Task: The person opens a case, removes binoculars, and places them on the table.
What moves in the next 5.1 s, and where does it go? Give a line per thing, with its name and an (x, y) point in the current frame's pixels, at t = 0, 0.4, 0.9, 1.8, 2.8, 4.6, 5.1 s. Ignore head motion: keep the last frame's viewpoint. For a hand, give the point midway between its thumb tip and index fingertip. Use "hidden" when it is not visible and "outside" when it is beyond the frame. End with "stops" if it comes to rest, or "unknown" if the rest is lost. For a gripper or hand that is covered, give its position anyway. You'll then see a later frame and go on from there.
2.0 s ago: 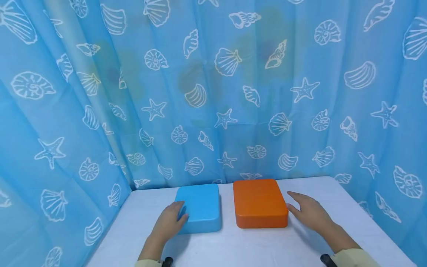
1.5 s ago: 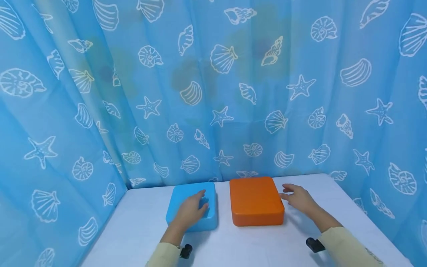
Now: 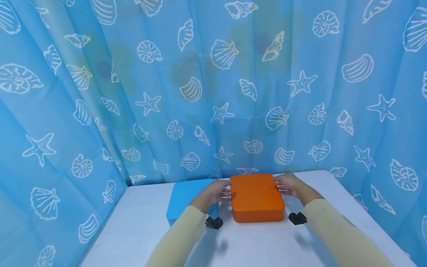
orange square lid: (256, 192) (256, 192) (256, 192) (256, 190) (259, 207) (266, 251) (267, 254)
left hand: (234, 182) (233, 186) (233, 187) (233, 188) (234, 203) (237, 251) (237, 254)
right hand: (276, 178) (279, 183) (276, 186) (276, 187) (281, 198) (296, 247) (297, 251)

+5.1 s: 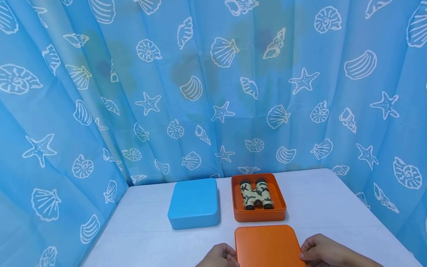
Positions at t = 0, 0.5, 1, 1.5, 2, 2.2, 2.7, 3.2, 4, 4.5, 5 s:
camouflage binoculars: (256, 195) (256, 195) (256, 195) (256, 195) (256, 195) (256, 195) (253, 195) (253, 195) (254, 194) (257, 190) (262, 184)
left hand: (239, 254) (240, 255) (238, 247) (238, 215) (244, 197) (244, 194) stops

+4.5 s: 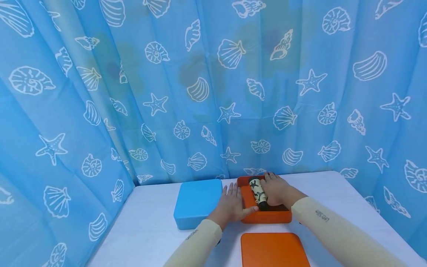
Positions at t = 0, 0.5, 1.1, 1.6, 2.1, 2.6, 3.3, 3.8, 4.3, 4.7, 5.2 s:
camouflage binoculars: (263, 192) (268, 185) (283, 184) (294, 184) (305, 187) (312, 190) (313, 192) (313, 193) (314, 193) (315, 193) (318, 194)
right hand: (266, 188) (270, 183) (284, 183) (293, 184) (305, 186) (312, 189) (314, 191) (314, 192) (315, 192) (314, 193) (304, 191)

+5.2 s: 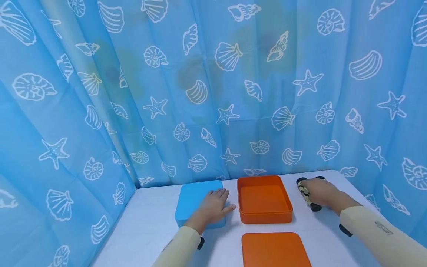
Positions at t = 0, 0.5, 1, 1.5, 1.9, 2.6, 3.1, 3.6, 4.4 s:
left hand: (235, 196) (202, 193) (187, 193) (183, 193) (183, 190) stops
right hand: (304, 190) (268, 187) (237, 186) (228, 187) (228, 188) (227, 187) (225, 189) (225, 191) (222, 191)

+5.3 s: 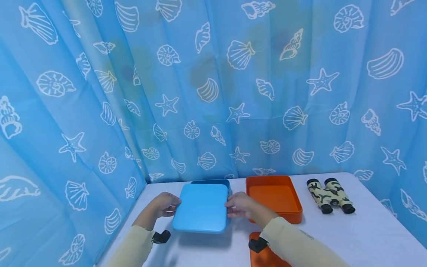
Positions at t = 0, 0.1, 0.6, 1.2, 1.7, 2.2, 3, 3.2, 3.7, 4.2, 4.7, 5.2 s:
blue square lid: (202, 207) (200, 210) (197, 224) (198, 240) (199, 249) (201, 252) stops
left hand: (184, 198) (183, 201) (179, 214) (178, 229) (178, 240) (179, 244) (179, 246) (180, 247) (180, 248) (180, 249) (181, 247) (187, 217)
right hand: (228, 199) (227, 201) (226, 213) (229, 228) (229, 238) (230, 242) (231, 243) (231, 244) (231, 246) (231, 247) (232, 246) (230, 221)

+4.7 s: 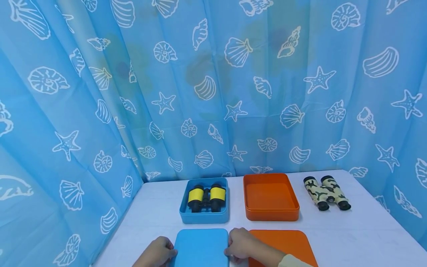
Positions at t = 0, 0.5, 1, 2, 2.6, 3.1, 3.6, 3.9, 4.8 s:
left hand: (178, 245) (184, 215) (193, 197) (195, 199) unknown
right hand: (230, 244) (228, 219) (217, 198) (207, 195) (206, 194) (207, 193) (207, 192) (208, 190) (213, 187)

